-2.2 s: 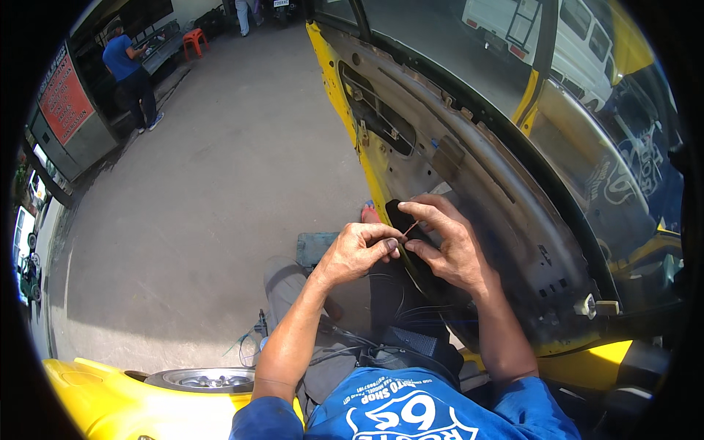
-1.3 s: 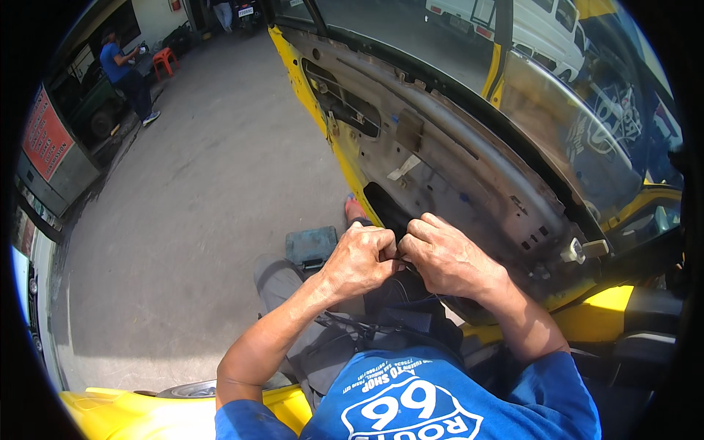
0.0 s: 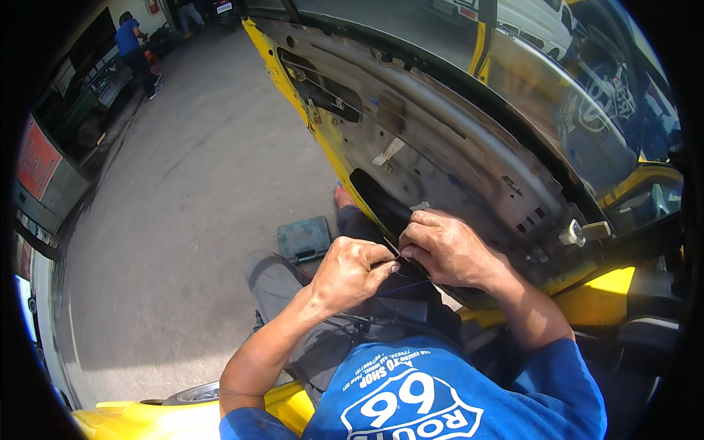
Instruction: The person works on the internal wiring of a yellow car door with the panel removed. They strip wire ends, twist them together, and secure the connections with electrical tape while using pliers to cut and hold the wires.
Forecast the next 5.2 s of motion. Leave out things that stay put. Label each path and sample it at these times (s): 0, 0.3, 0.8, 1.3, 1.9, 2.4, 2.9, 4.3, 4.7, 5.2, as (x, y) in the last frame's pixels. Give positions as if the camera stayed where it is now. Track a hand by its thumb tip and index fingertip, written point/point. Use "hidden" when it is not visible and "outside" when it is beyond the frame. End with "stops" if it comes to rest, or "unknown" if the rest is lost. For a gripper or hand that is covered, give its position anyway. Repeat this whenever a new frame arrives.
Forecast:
long thin electrical wire: (398, 260) (388, 249) (398, 266) (363, 294) (346, 257) (324, 254) (353, 250) (313, 132) (318, 127) (318, 126)
left hand: (395, 269)/(391, 260) (385, 260)/(375, 262) (394, 276)/(393, 266) (352, 230)/(368, 230) (300, 237)/(307, 235) (222, 221)/(229, 213) (349, 241)/(362, 242) (296, 119)/(301, 121) (304, 114)/(309, 118) (306, 119)/(312, 118)
right hand: (407, 254)/(407, 245) (406, 241)/(417, 252) (410, 268)/(408, 261) (371, 248)/(357, 225) (391, 232)/(390, 234) (429, 284)/(428, 282) (354, 238)/(351, 228) (317, 133)/(317, 130) (321, 127)/(320, 124) (321, 122)/(320, 118)

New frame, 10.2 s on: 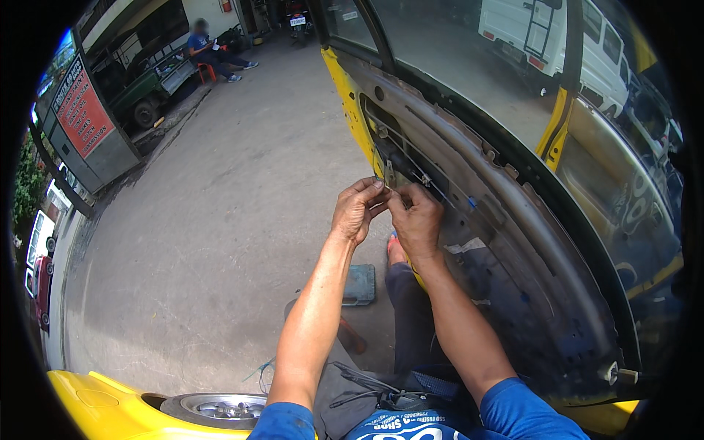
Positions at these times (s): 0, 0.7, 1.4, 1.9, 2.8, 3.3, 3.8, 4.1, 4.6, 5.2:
long thin electrical wire: (391, 191) (389, 193) (388, 204) (385, 229) (389, 223) (389, 195) (387, 188) stops
right hand: (397, 192)/(397, 192) (391, 196)/(391, 194) (389, 218)/(388, 211) (368, 297)/(375, 287) (389, 270)/(385, 266) (395, 199)/(395, 194) (392, 191)/(394, 188) stops

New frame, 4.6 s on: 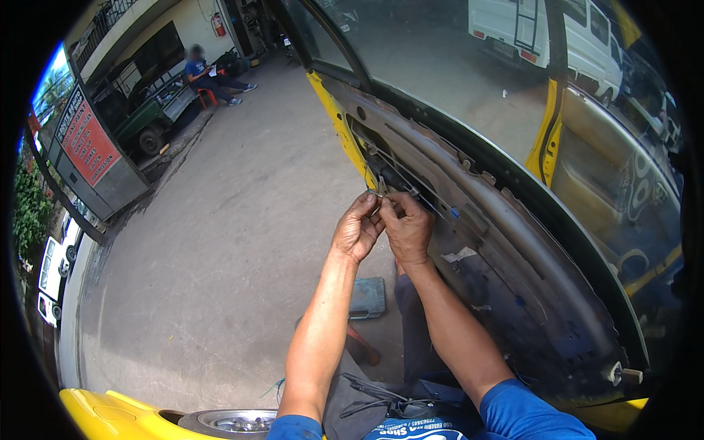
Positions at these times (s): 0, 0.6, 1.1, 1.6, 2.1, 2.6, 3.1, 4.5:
right hand: (385, 202)/(387, 200) (385, 202)/(388, 198) (386, 202)/(388, 198) (386, 202)/(388, 198) (386, 202)/(388, 197) (385, 204)/(386, 199) (385, 210)/(385, 206) (381, 217)/(384, 206)

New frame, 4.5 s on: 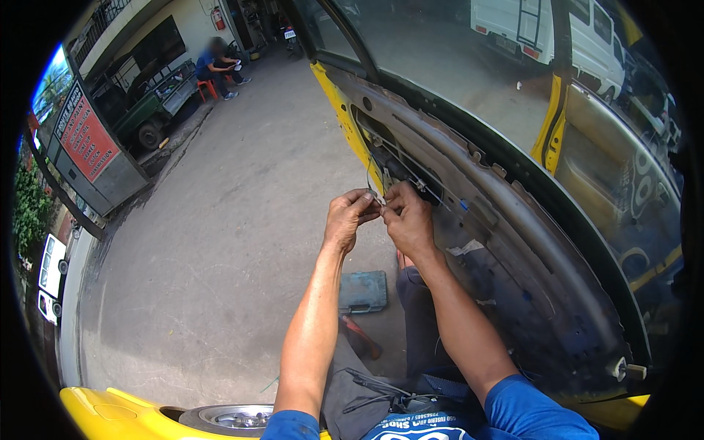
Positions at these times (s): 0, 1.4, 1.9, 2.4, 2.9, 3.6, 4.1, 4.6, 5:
long thin electrical wire: (383, 206) (380, 204) (382, 206) (378, 205) (382, 233) (384, 233) (380, 216) (382, 211) (376, 205)
right hand: (385, 209)/(389, 198) (385, 203)/(386, 200) (386, 208)/(388, 199) (378, 203)/(380, 192) (370, 191)/(371, 190) (379, 200)/(381, 200) (378, 216)/(380, 208) (377, 212)/(381, 203) (380, 204)/(380, 204)

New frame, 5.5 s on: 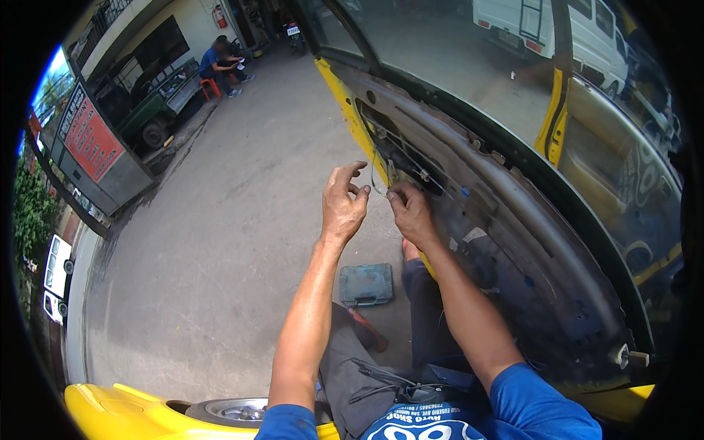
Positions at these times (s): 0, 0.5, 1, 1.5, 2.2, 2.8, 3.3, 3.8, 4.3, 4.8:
long thin electrical wire: (387, 198) (408, 238) (401, 225) (408, 242) (413, 249) stops
left hand: (370, 189)/(371, 174) (377, 190)/(381, 186) (372, 190)/(374, 184) (372, 188)/(373, 181) (375, 186)/(376, 180) (374, 188)/(374, 184) (375, 191)/(377, 186) (378, 190)/(380, 184) (376, 196)/(378, 193) (372, 196)/(374, 191)

